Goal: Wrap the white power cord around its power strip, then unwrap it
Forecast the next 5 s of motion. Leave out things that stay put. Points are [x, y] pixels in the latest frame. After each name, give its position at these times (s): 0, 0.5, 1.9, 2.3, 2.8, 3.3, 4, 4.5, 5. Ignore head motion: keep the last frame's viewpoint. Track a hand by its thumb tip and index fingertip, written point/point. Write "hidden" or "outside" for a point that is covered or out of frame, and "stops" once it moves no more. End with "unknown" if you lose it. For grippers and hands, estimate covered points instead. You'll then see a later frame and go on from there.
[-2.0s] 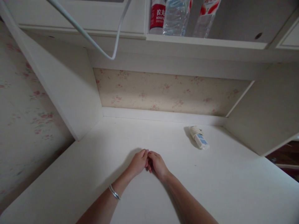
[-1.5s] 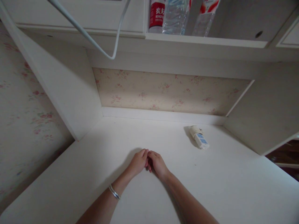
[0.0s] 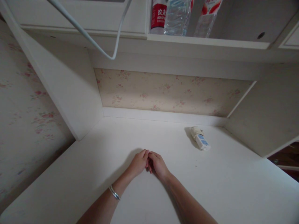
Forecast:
white power strip with blue sockets and cord: [200, 138] [200, 138] [200, 138] [200, 138] [200, 138] [200, 138] [200, 138] [198, 135] [176, 135]
right hand: [148, 154]/[146, 161] [148, 154]/[146, 161] [148, 154]/[146, 161] [148, 154]/[146, 161] [148, 154]/[146, 161] [148, 154]/[146, 161] [148, 154]/[146, 161] [193, 135]/[201, 129] [178, 135]/[186, 133]

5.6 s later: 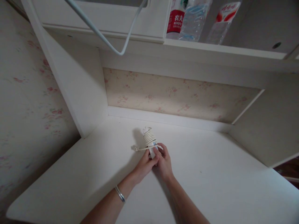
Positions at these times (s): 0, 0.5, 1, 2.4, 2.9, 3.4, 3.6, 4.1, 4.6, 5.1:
white power strip with blue sockets and cord: [151, 143] [156, 152] [151, 147] [156, 150] [158, 157] [153, 152] [156, 153] [153, 149] [158, 160] [153, 150]
left hand: [159, 155]/[158, 147] [156, 159]/[158, 151] [150, 152]/[154, 148] [152, 153]/[157, 152] [155, 159]/[158, 158] [151, 153]/[155, 153] [152, 155]/[156, 155] [150, 151]/[154, 151] [154, 162]/[159, 159] [149, 152]/[154, 150]
right hand: [156, 149]/[157, 143] [161, 149]/[159, 149] unknown

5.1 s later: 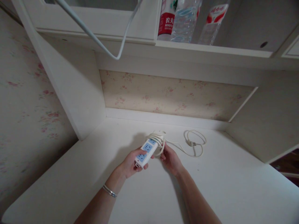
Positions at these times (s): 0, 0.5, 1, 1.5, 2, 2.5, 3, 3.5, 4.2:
white power strip with blue sockets and cord: [149, 149] [148, 149] [156, 159] [156, 162] [150, 154] [153, 156] [148, 155] [144, 142] [150, 191]
left hand: [146, 151]/[151, 150] [146, 151]/[150, 150] [151, 163]/[157, 157] [151, 166]/[157, 162] [147, 154]/[151, 155] [144, 159]/[153, 157] [147, 154]/[149, 155] [139, 146]/[144, 147] [141, 190]/[151, 187]
right hand: [165, 143]/[162, 147] [163, 146]/[160, 146] [164, 147]/[162, 147] [174, 142]/[172, 141] [179, 141]/[177, 140] [170, 143]/[169, 143] [184, 141]/[184, 140] [178, 140]/[175, 140] [182, 139]/[178, 139]

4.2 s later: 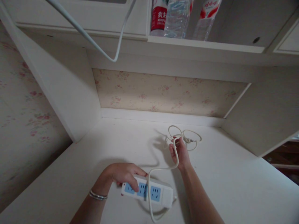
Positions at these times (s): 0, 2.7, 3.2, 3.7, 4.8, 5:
white power strip with blue sockets and cord: [148, 192] [101, 137] [100, 138] [101, 138] [97, 136] [97, 136]
left hand: [138, 192]/[148, 187] [103, 137]/[102, 142] [102, 137]/[101, 144] [103, 136]/[101, 142] [104, 137]/[103, 137] [131, 144]/[132, 146]
right hand: [179, 138]/[175, 138] [163, 172]/[155, 162] [185, 141]/[182, 138] [191, 135]/[192, 133] [176, 147]/[175, 151] [157, 150]/[158, 161]

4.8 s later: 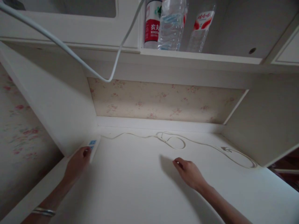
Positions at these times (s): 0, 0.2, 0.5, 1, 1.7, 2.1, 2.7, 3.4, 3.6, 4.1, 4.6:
left hand: [97, 151]/[96, 150] [125, 159]/[127, 160] [143, 169]/[146, 169] [141, 170]/[143, 171] [142, 171]/[145, 171] [142, 171]/[145, 171] [140, 172]/[144, 171] [141, 172]/[145, 172] stops
right hand: [174, 161]/[174, 164] [154, 166]/[155, 178] [146, 167]/[147, 179] [144, 170]/[146, 183] [144, 171]/[145, 183] [144, 171]/[143, 179] [144, 174]/[142, 176] stops

